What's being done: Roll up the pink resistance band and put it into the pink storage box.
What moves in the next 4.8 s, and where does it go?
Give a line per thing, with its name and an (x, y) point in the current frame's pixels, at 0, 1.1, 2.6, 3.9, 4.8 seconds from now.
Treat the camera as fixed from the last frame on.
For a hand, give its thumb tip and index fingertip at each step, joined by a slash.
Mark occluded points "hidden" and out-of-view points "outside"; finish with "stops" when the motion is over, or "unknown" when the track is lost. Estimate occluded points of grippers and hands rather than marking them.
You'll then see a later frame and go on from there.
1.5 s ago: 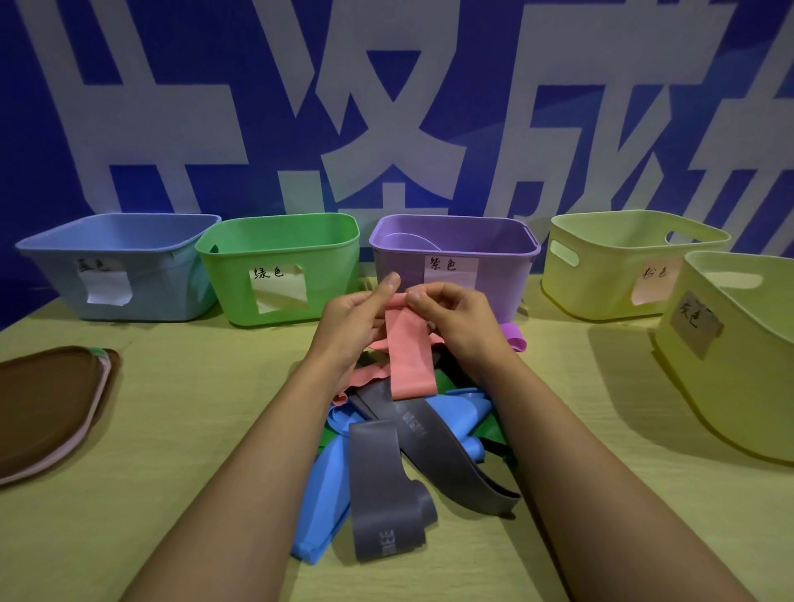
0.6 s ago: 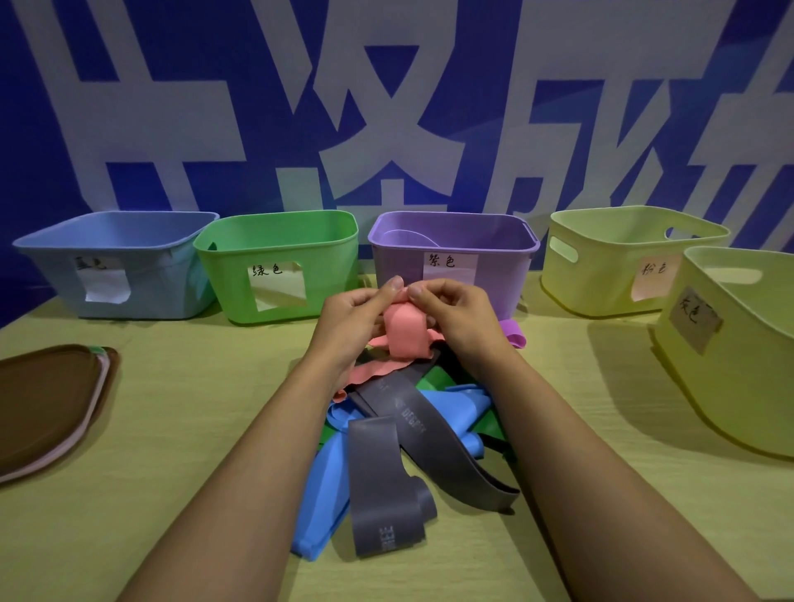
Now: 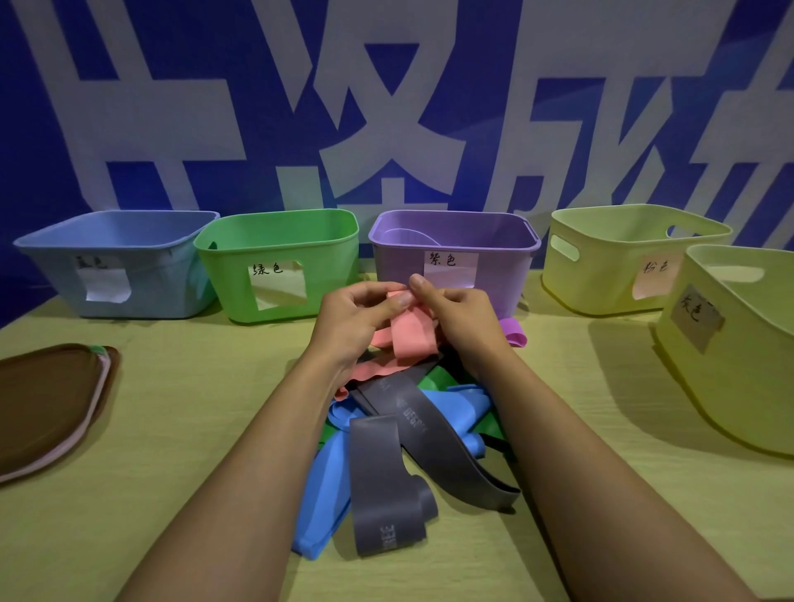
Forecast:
pink resistance band: (412, 326) (413, 311) (402, 291) (422, 284) (590, 221)
left hand: (411, 300)/(406, 291) (414, 304)/(408, 293) (411, 302)/(395, 284) (404, 283)/(404, 266) (537, 235)/(537, 233)
right hand: (415, 277)/(411, 310) (418, 272)/(413, 320) (414, 291)/(409, 295) (429, 284)/(414, 290) (582, 218)/(601, 223)

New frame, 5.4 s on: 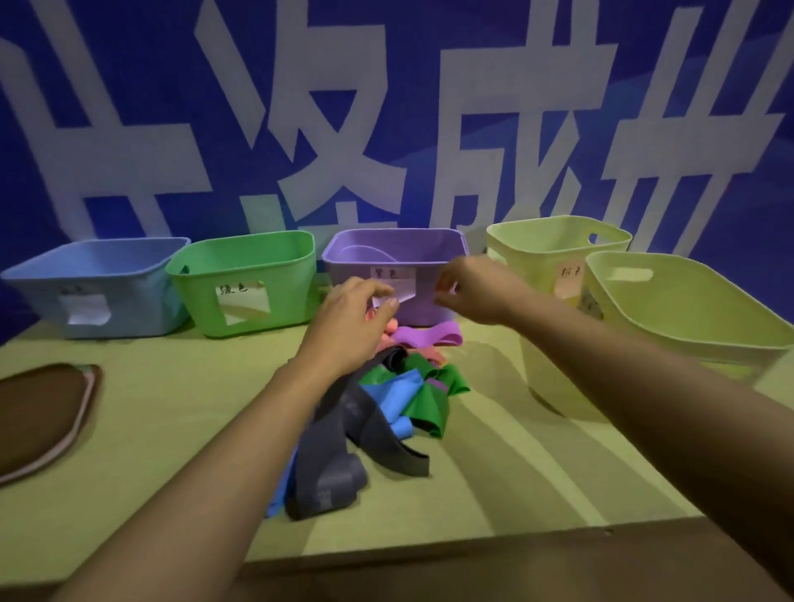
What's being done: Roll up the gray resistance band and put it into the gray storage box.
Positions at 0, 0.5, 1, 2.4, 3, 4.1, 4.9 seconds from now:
gray resistance band: (376, 434) (379, 440) (354, 376) (383, 378) (388, 394) (391, 411) (390, 414)
left hand: (394, 303)/(391, 297) (343, 399)/(344, 384) (331, 413)/(351, 365) (413, 457)/(383, 486) (350, 290)/(339, 295) (360, 307)/(364, 298) (364, 298)/(368, 310)
right hand: (434, 298)/(438, 294) (342, 411)/(389, 399) (354, 338)/(353, 355) (378, 269)/(381, 273) (374, 287)/(375, 294) (375, 299)/(373, 298) (375, 307)/(372, 299)

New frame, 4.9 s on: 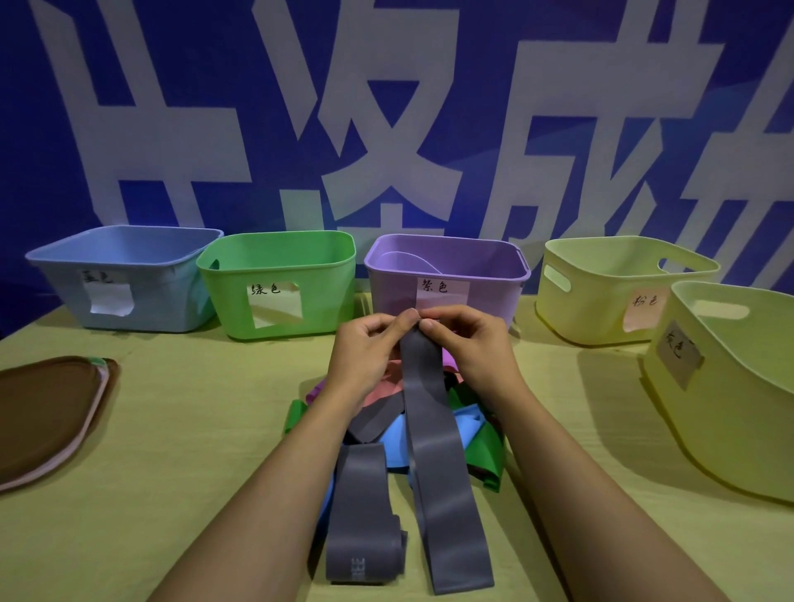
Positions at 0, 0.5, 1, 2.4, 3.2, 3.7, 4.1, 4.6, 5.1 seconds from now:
gray resistance band: (437, 452) (439, 453) (447, 451) (442, 436) (441, 422) (432, 415) (430, 409) (428, 399) (418, 396)
left hand: (416, 312)/(418, 326) (419, 327)/(418, 318) (421, 339)/(418, 321) (423, 325)/(425, 327) (425, 338)/(423, 330) (421, 314)/(427, 335) (417, 330)/(421, 335) (421, 339)/(420, 327) (420, 319)/(418, 332)
right hand: (426, 324)/(422, 314) (436, 302)/(426, 330) (427, 325)/(424, 324) (426, 323)/(425, 325) (430, 315)/(425, 335) (426, 326)/(421, 324) (433, 307)/(424, 330) (430, 319)/(425, 334) (420, 333)/(418, 327)

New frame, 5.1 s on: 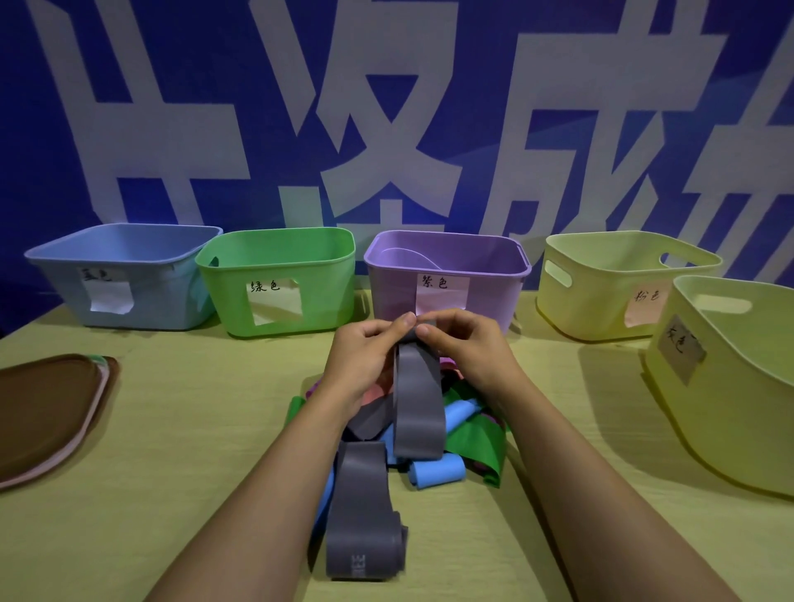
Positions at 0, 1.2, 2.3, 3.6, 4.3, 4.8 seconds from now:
gray resistance band: (418, 392) (416, 372) (427, 352) (422, 336) (429, 322) (408, 328)
left hand: (420, 315)/(418, 328) (418, 314)/(424, 330) (425, 345)/(422, 317) (420, 341)/(419, 323) (416, 301)/(426, 317) (414, 320)/(418, 324)
right hand: (420, 329)/(418, 324) (418, 327)/(418, 325) (432, 306)/(428, 339) (423, 313)/(424, 344) (411, 331)/(424, 304) (421, 327)/(423, 308)

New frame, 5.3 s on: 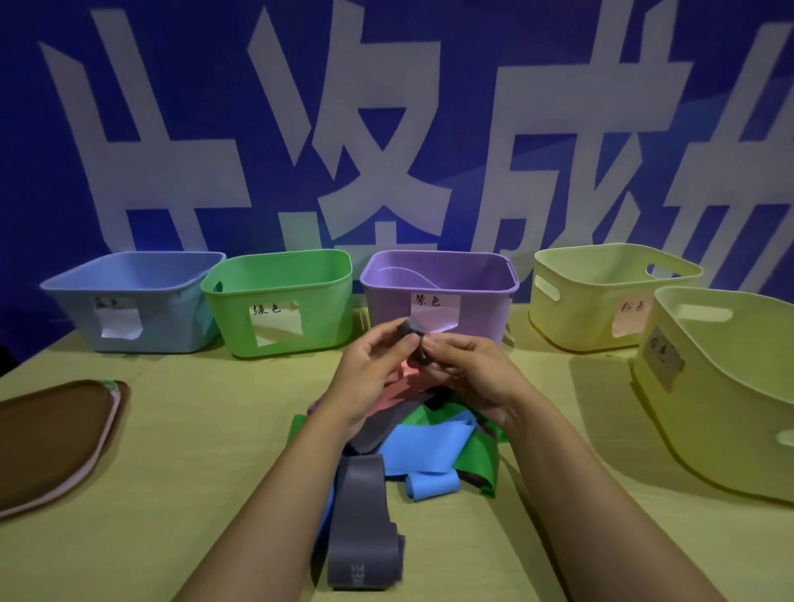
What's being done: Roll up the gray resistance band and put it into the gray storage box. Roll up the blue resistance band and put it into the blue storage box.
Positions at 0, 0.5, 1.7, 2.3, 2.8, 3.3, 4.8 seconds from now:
gray resistance band: (416, 341) (585, 277) (706, 368) hidden hidden hidden hidden
blue resistance band: (424, 447) (424, 447) (424, 447) (424, 447) (417, 443) (407, 372) (395, 208)
left hand: (419, 341)/(415, 327) (529, 310)/(511, 290) (691, 336)/(644, 305) (548, 351)/(522, 322) (400, 446)/(395, 417) (400, 386)/(401, 385) (393, 291)/(392, 317)
right hand: (424, 348)/(411, 343) (586, 287)/(582, 262) (718, 398)/(715, 391) (598, 355)/(585, 329) (434, 441)/(441, 420) (399, 351)/(407, 359) outside

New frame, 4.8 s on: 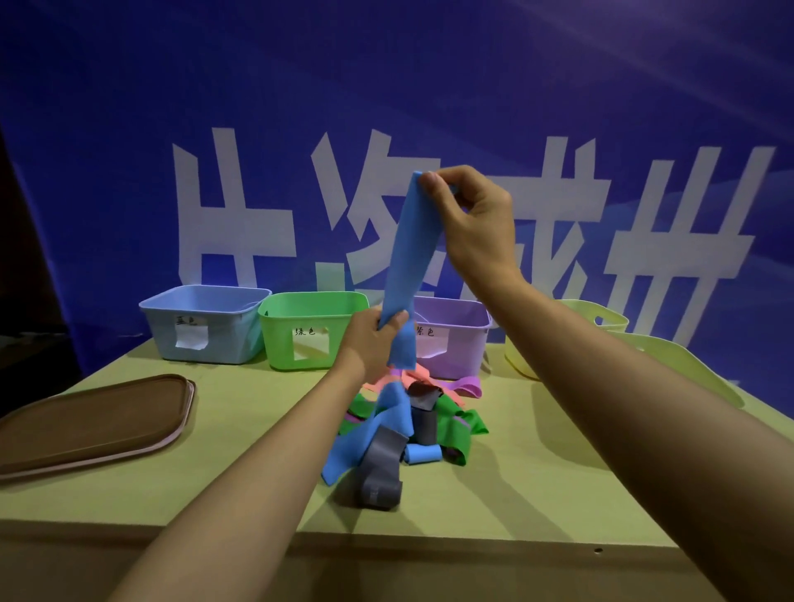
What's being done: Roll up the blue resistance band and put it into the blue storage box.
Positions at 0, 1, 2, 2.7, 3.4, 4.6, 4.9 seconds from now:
blue resistance band: (408, 267) (431, 399) (415, 403) (417, 410) stops
left hand: (403, 315)/(402, 331) (448, 450)/(436, 452) (397, 342)/(400, 338) (403, 354)/(406, 349) (407, 356)/(409, 352) stops
right hand: (431, 181)/(428, 181) (428, 304)/(430, 306) (422, 326)/(416, 343) (421, 346)/(417, 356) (417, 354)/(414, 356) stops

